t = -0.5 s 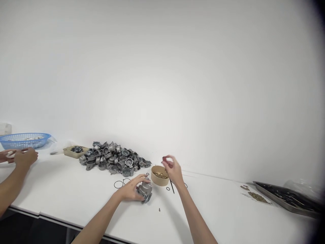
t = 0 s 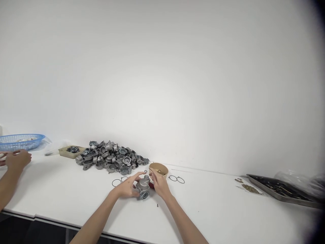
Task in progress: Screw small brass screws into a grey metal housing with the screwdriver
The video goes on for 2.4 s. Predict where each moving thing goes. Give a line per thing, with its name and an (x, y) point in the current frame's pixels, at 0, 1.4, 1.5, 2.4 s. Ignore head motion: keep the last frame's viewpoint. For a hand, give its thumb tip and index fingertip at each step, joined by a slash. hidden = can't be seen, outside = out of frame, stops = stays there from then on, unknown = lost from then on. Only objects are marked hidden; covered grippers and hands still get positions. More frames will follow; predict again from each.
grey metal housing: (143, 188) (207, 179) stops
left hand: (138, 196)/(146, 174) (140, 194)/(143, 188) (140, 193)/(143, 188) (145, 171)/(144, 173)
right hand: (152, 177)/(147, 171) (204, 179)/(205, 173) unknown

